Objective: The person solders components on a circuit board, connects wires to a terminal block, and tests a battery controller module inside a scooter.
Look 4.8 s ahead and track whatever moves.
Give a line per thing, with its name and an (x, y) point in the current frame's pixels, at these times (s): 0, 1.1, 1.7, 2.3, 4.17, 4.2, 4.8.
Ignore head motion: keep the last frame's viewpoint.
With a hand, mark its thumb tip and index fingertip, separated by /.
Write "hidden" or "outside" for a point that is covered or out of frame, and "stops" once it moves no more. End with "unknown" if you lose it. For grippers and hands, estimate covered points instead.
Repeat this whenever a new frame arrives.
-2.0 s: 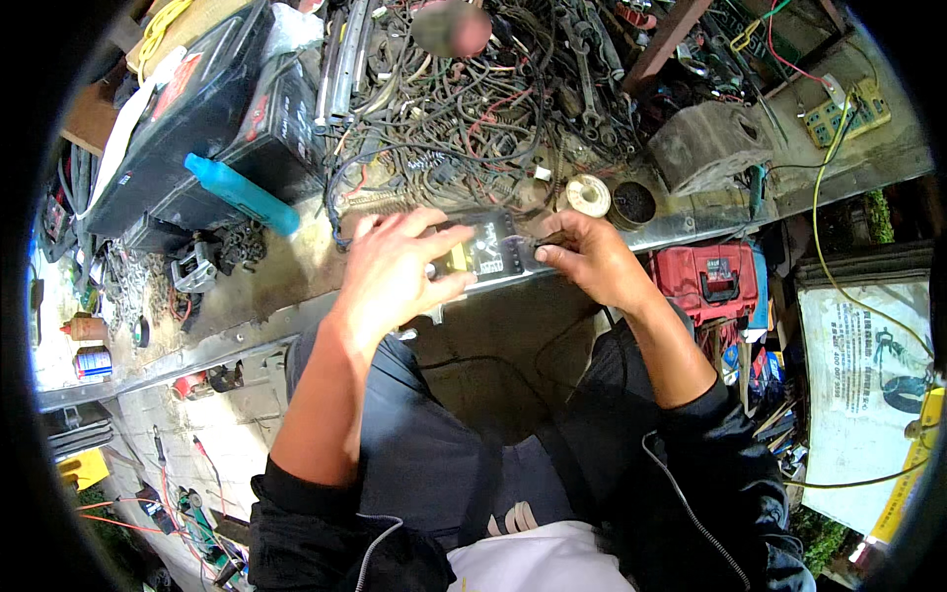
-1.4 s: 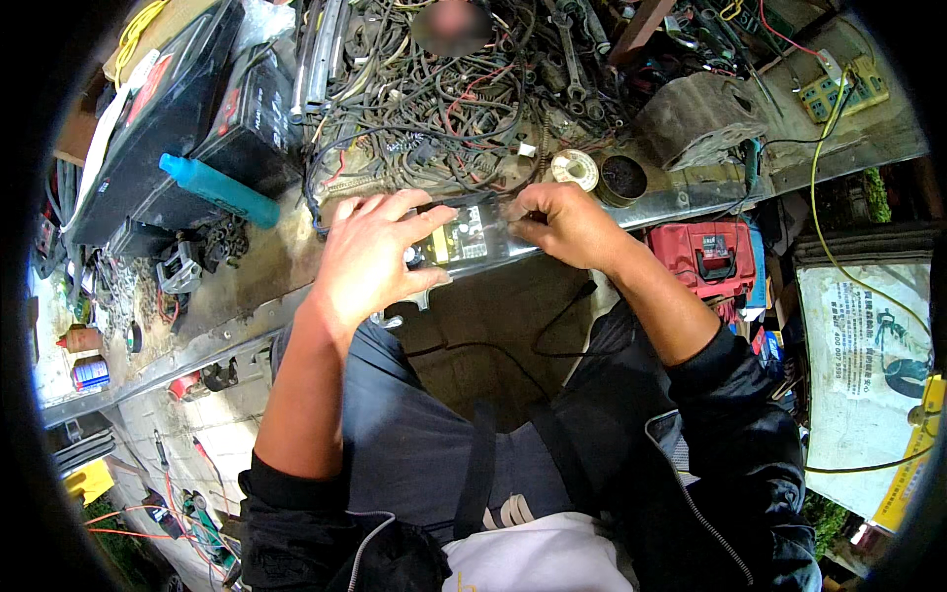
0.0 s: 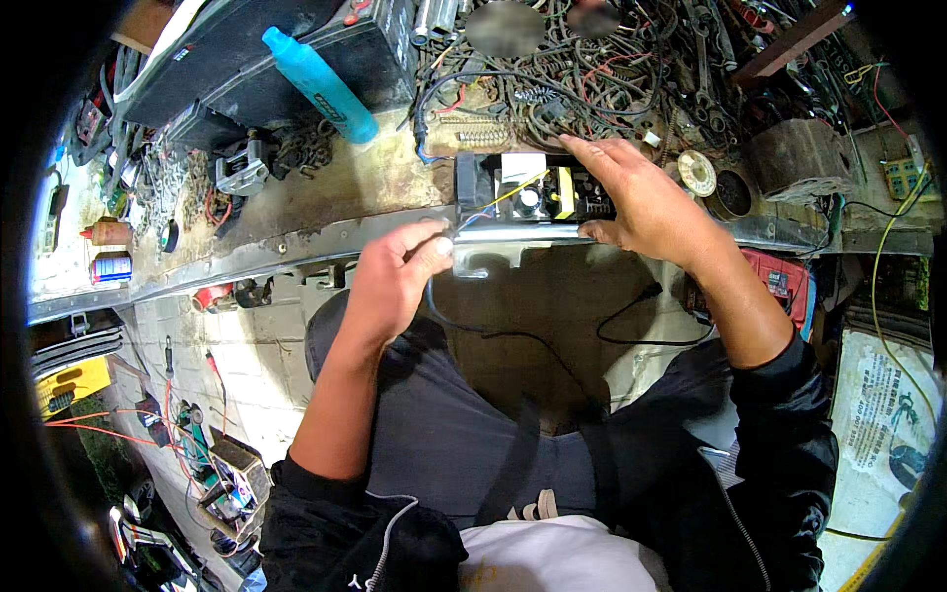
open black battery charger with circuit board: (533, 188) (534, 185) (505, 177) (555, 181) (581, 207) (593, 211) (757, 407)
round flux tin: (731, 194) (731, 194) (731, 194) (725, 196) (850, 148) (850, 148) hidden
black charger output cable with connector: (636, 340) (636, 340) (636, 340) (709, 311) (728, 349) (732, 355) (732, 488)
black mains cord with plug: (496, 333) (491, 335) (507, 330) (507, 330) (517, 327) (522, 329) (651, 340)
left hand: (448, 242)/(448, 234) (450, 215)/(448, 219) (457, 227)/(432, 128) (501, 225)/(550, 112) (508, 239)/(567, 127) (520, 242)/(586, 132) (743, 368)/(806, 380)
right hand: (596, 223)/(573, 136) (592, 218)/(570, 132) (572, 225)/(557, 131) (707, 220)/(757, 180) (877, 247)/(874, 238) (864, 272)/(862, 262) (695, 540)/(689, 532)

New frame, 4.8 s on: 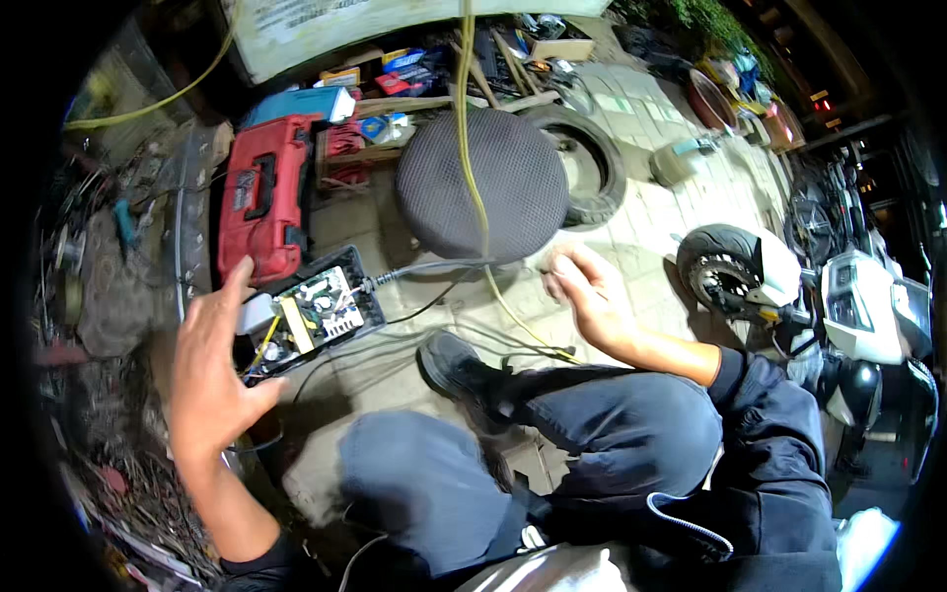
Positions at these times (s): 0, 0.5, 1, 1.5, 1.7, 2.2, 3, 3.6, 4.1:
open black battery charger with circuit board: (303, 315) (427, 323) (537, 280) (779, 305) (821, 330) (832, 376) (825, 383) (832, 388) (808, 362)
black charger output cable with connector: (444, 265) (521, 307) (593, 302) (738, 355) (750, 366) (716, 335) (796, 423) (769, 462) (791, 439)
black mains cord with plug: (333, 360) hidden hidden hidden hidden (757, 489) (710, 345) (706, 362) (704, 347)
left hand: (264, 383)/(243, 262) (382, 363)/(392, 281) (471, 308)/(525, 221) (764, 329)/(788, 229) (819, 352)/(840, 270) (836, 425)/(859, 324) (829, 395)/(836, 337) (826, 399)/(834, 367) (803, 365)/(815, 343)
right hand: (554, 265)/(544, 269) (595, 360)/(598, 362) (627, 382)/(625, 341) (675, 421)/(696, 370) (689, 412)/(686, 371) (741, 350)/(715, 372) (825, 435)/(824, 437) (768, 462)/(761, 473) (795, 443)/(787, 452)

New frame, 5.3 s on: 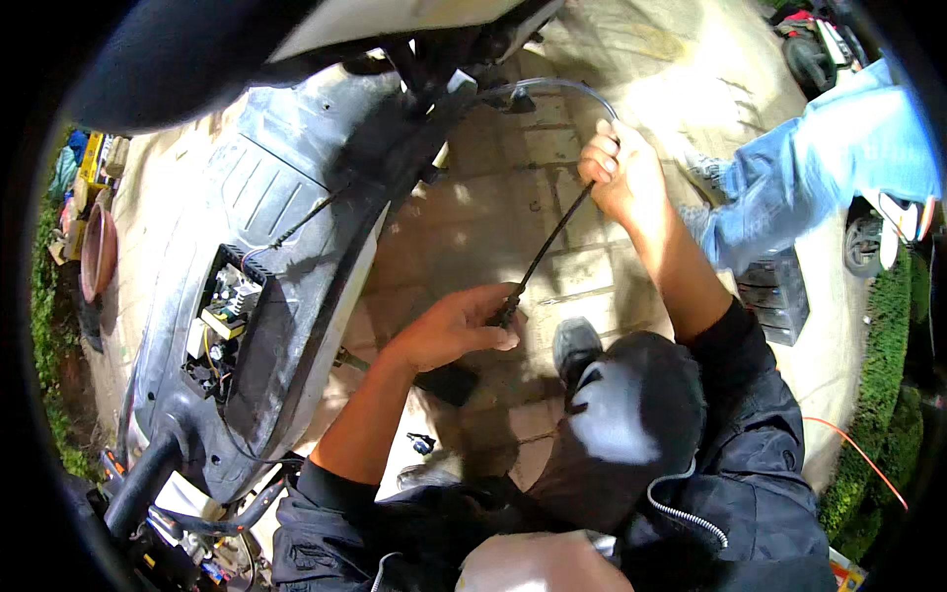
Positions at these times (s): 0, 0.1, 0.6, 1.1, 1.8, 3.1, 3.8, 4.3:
black charger output cable with connector: (592, 185) (580, 198) (547, 156) (532, 149) (324, 11) outside (287, 20) (316, 16)
left hand: (508, 336)/(523, 292) (498, 316)/(505, 272) (568, 119)/(580, 119) (591, 56)/(612, 87) unknown
right hand: (615, 120)/(600, 125) (580, 121)/(566, 130) (605, 155)/(585, 137) (624, 132)/(624, 98) outside outside outside outside

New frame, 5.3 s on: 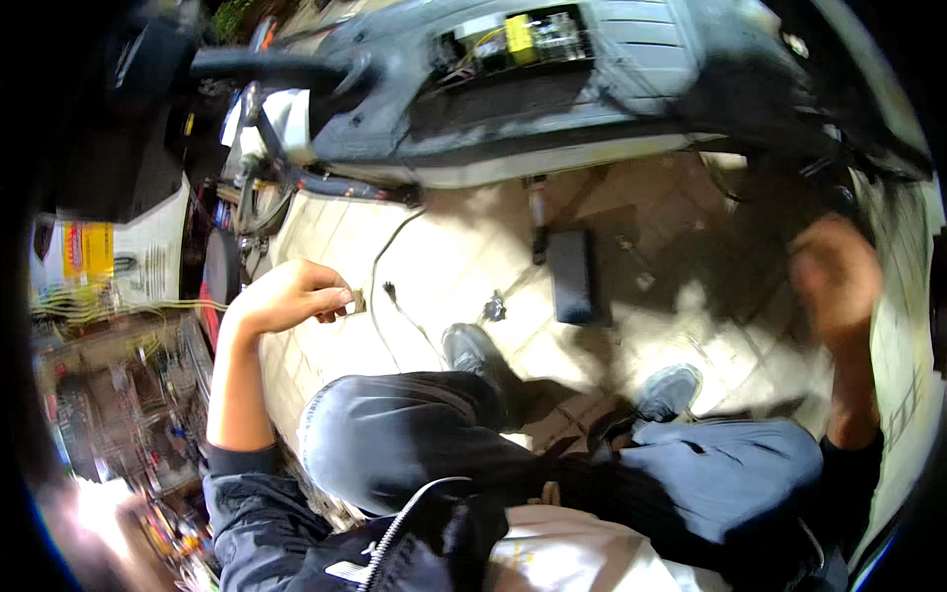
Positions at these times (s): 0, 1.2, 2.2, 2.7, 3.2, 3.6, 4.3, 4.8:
black charger output cable with connector: hidden hidden (649, 88) (649, 88) (663, 95) (649, 90) (652, 85) (652, 57)
black mains cord with plug: (376, 303) (386, 347) (376, 296) (384, 294) (387, 278) (359, 277) (362, 265) (359, 264)
left hand: (346, 300)/(341, 306) (336, 309)/(330, 307) (324, 313)/(324, 315) (327, 320)/(328, 320) (347, 300)/(344, 293) (366, 136)/(365, 126) (409, 114)/(406, 108) (409, 115)/(408, 107)
right hand: (798, 256)/(802, 244) (501, 312)/(504, 294) (462, 334)/(476, 321) (466, 327)/(478, 313) (644, 90)/(656, 78) (628, 91)/(641, 81) (627, 86)/(641, 85) (642, 56)/(639, 46)

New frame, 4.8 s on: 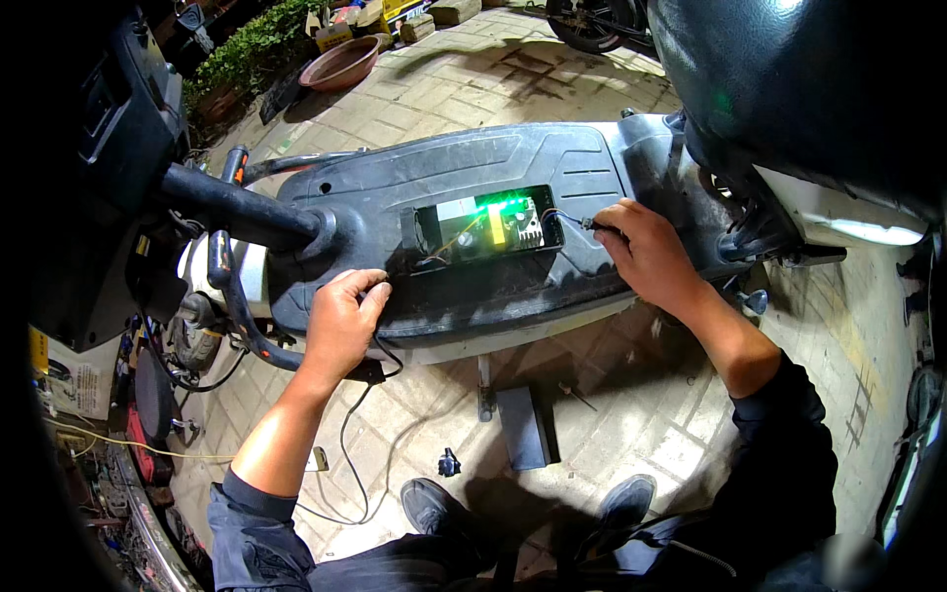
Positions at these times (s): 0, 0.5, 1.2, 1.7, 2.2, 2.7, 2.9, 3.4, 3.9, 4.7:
black charger output cable with connector: (607, 228) (601, 217) (614, 228) (668, 313) (634, 317) (630, 337) (634, 334) stops
left hand: (386, 290)/(382, 278) (384, 288)/(381, 278) (382, 288)/(379, 280) (357, 291)/(354, 273) unknown
right hand: (603, 234)/(600, 224) (598, 220)/(594, 211) (609, 237)/(607, 224) (697, 276)/(705, 285) (799, 202)/(804, 184) (809, 207)/(810, 189) (805, 206)/(807, 188) (807, 202)/(808, 186) (802, 202)/(803, 187) (797, 215)/(800, 202)

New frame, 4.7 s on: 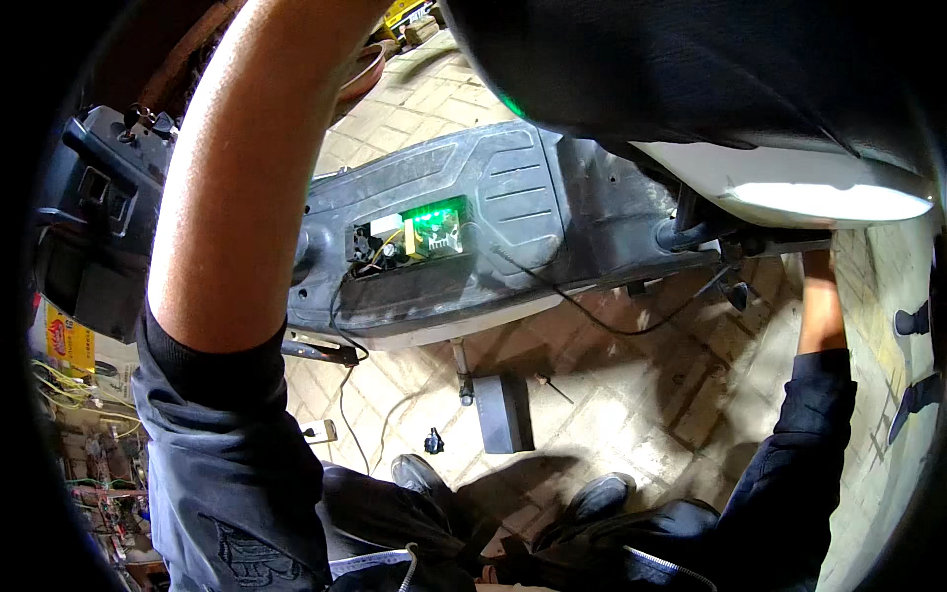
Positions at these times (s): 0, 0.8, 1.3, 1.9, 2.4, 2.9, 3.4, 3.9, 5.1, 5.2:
black charger output cable with connector: (621, 332) (619, 388) (536, 394) hidden hidden hidden hidden hidden hidden hidden
small black plug adapter: (434, 441) (434, 441) hidden hidden (380, 544) (202, 472) hidden hidden hidden hidden
left hand: outside (405, 238)/(408, 196) (432, 475)/(431, 467) outside (179, 561)/(197, 569) (148, 550)/(153, 554) (79, 466)/(82, 464) (63, 389)/(64, 387) unknown
right hand: (795, 193)/(800, 177) (720, 427)/(729, 416) (478, 515)/(494, 490) outside outside (107, 499)/(111, 489) unknown

